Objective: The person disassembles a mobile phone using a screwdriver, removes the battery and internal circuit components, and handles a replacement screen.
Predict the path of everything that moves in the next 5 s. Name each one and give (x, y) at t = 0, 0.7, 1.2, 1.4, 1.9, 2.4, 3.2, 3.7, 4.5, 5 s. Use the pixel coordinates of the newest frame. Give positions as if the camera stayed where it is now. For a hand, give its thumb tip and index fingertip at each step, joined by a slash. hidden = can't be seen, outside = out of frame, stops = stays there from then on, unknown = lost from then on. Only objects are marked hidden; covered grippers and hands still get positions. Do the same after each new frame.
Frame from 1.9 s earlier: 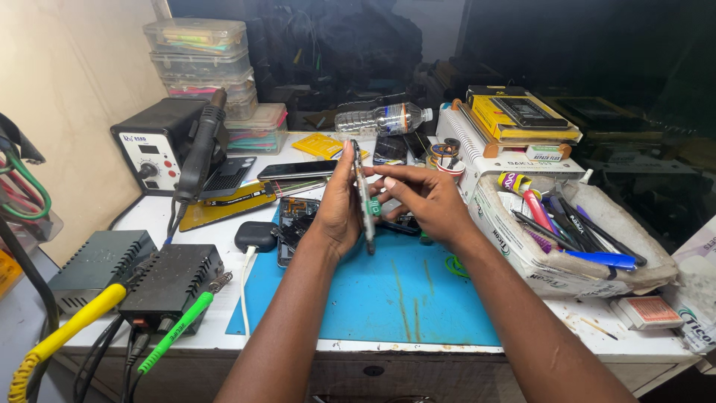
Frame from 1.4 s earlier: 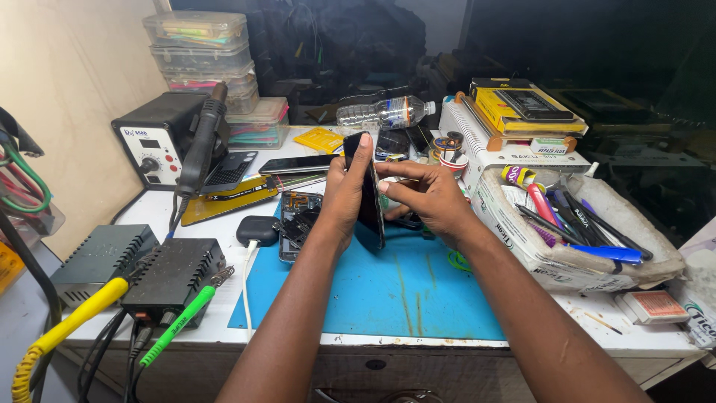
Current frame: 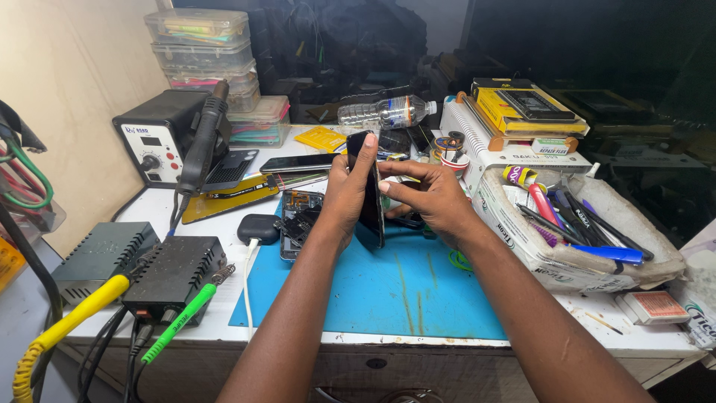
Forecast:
black phone with replacement screen: (369, 188) (369, 189) (368, 189) (369, 189) (370, 189) (370, 189) (362, 182) (372, 183) (372, 185) (379, 175)
left hand: (369, 140)/(368, 161) (370, 140)/(369, 162) (369, 140)/(367, 160) (370, 140)/(368, 160) (370, 140)/(369, 160) (370, 141)/(369, 161) (362, 140)/(347, 160) (339, 135)/(359, 155) (328, 134)/(365, 153) (364, 147)/(381, 163)
right hand: (383, 187)/(376, 167) (384, 187)/(377, 166) (384, 187)/(377, 166) (384, 187)/(377, 166) (384, 187)/(378, 166) (384, 188)/(377, 167) (384, 178)/(396, 173) (380, 196)/(385, 190) (382, 196)/(392, 201) (390, 182)/(387, 187)

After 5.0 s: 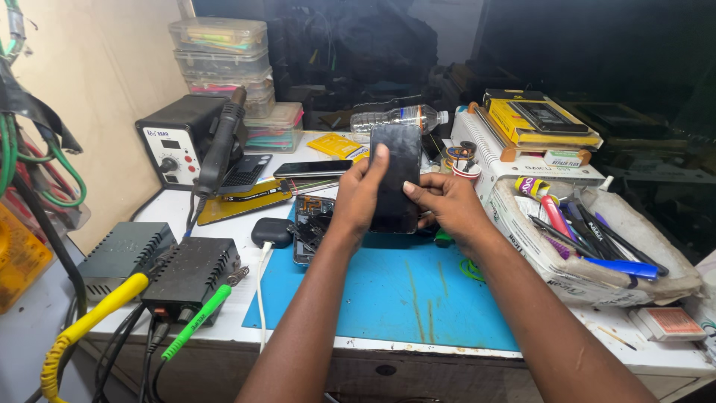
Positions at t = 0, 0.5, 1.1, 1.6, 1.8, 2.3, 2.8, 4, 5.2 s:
black phone with replacement screen: (395, 179) (339, 155) (308, 168) (316, 167) (336, 170) (377, 180) (390, 190) (392, 197) (385, 192)
silver-edged smartphone with flashlight: (314, 168) (314, 168) (327, 158) (368, 121) (417, 144) (437, 167) (427, 179) (418, 193) (418, 180)
left hand: (381, 152)/(397, 167) (317, 144)/(338, 137) (281, 160)/(305, 150) (285, 156)/(305, 138) (299, 150)/(337, 142) (345, 155)/(391, 159) (358, 149)/(411, 169) (354, 148)/(416, 182) (339, 150)/(403, 167)
right hand: (406, 187)/(402, 191) (384, 150)/(382, 142) (333, 175)/(326, 150) (373, 165)/(389, 106) (404, 188)/(431, 128) (424, 207)/(447, 150) (426, 214)/(428, 166) (438, 221)/(417, 183) (434, 220)/(424, 168)

